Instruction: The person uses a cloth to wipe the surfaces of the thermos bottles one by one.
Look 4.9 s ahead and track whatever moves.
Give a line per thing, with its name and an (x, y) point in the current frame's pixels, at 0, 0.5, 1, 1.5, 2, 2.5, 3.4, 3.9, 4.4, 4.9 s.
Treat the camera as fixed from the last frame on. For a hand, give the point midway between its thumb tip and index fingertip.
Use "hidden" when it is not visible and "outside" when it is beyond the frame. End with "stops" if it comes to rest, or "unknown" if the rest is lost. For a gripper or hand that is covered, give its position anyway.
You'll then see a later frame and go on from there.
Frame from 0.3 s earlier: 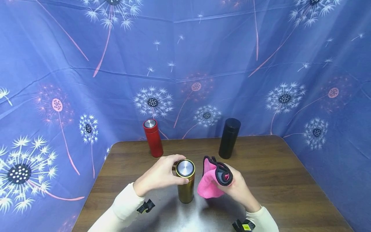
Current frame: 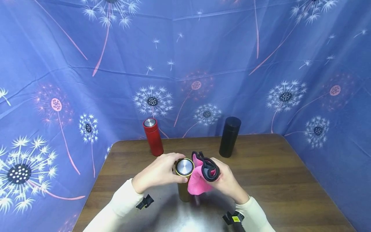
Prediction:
pink cloth with black trim: (201, 174) (199, 177) (198, 188) (198, 191) (199, 181) (200, 178) (197, 193) (196, 190) (196, 180) (195, 175)
right hand: (206, 173) (202, 175) (200, 183) (201, 185) (203, 179) (204, 176) (198, 187) (199, 186) (199, 176) (199, 173)

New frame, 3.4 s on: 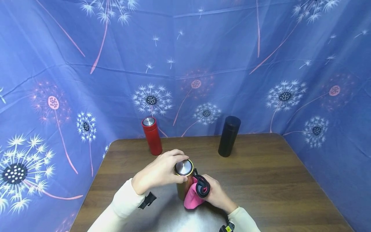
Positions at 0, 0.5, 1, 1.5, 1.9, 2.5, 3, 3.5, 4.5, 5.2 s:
pink cloth with black trim: (196, 193) (195, 190) (196, 179) (195, 175) (195, 179) (193, 191) (193, 187) (194, 178) (194, 183) (195, 188)
right hand: (197, 187) (199, 186) (199, 176) (199, 172) (198, 176) (196, 187) (197, 183) (197, 176) (197, 179) (197, 184)

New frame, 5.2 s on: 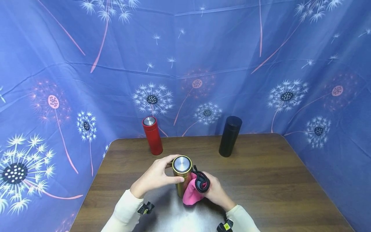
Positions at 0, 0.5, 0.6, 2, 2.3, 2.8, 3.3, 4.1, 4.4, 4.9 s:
pink cloth with black trim: (195, 189) (196, 174) (196, 172) (176, 172) (181, 168) (191, 173) (200, 176) (213, 169) (214, 168) (209, 169)
gold thermos bottle: (183, 179) (181, 177) (181, 177) hidden (181, 192) (178, 180) (181, 178) (173, 162) (170, 159) (168, 154)
left hand: (187, 170) (186, 171) (186, 171) (181, 170) (183, 171) (185, 170) (185, 170) (156, 155) (148, 154) (146, 153)
right hand: (198, 184) (199, 173) (199, 171) (178, 167) (183, 163) (195, 172) (200, 174) (216, 166) (219, 164) (214, 166)

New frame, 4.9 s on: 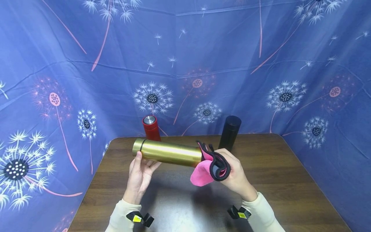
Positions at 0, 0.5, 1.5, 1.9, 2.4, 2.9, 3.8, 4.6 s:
pink cloth with black trim: (209, 168) (208, 165) (204, 170) (208, 164) (212, 162) (210, 167) (216, 173) (223, 178)
gold thermos bottle: (168, 153) (166, 154) (167, 148) (170, 151) (170, 153) (170, 152) (176, 155) (183, 135)
left hand: (146, 151) (144, 151) (145, 149) (147, 150) (148, 150) (147, 150) (152, 151) (177, 125)
right hand: (214, 164) (212, 161) (209, 166) (214, 160) (215, 161) (213, 165) (223, 171) (231, 177)

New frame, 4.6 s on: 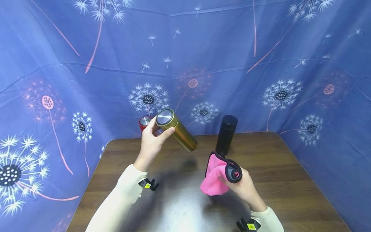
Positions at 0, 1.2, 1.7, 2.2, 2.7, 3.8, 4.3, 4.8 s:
pink cloth with black trim: (219, 175) (217, 180) (218, 181) (218, 182) (216, 181) (219, 183) (225, 186) (229, 188)
gold thermos bottle: (177, 130) (183, 133) stops
left hand: (172, 121) (185, 121) (185, 123) (182, 124) (180, 141) (186, 147) (210, 126) (224, 122)
right hand: (226, 174) (225, 179) (225, 181) (225, 181) (223, 181) (228, 183) (235, 186) (238, 190)

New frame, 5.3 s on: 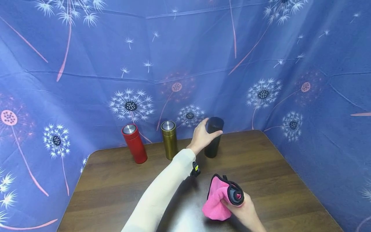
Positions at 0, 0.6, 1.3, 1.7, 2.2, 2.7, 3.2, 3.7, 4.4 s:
pink cloth with black trim: (220, 198) (222, 200) (215, 196) (211, 195) (207, 196) (204, 189) (193, 178) (191, 181) (190, 199)
black thermos bottle: (213, 138) (213, 139) (193, 156) (179, 179) (175, 191) (175, 189) stops
left hand: (219, 124) (221, 125) (199, 141) (186, 166) (181, 180) stops
right hand: (228, 199) (230, 200) (224, 195) (218, 194) (215, 195) (212, 189) (197, 176) (194, 178) (192, 193)

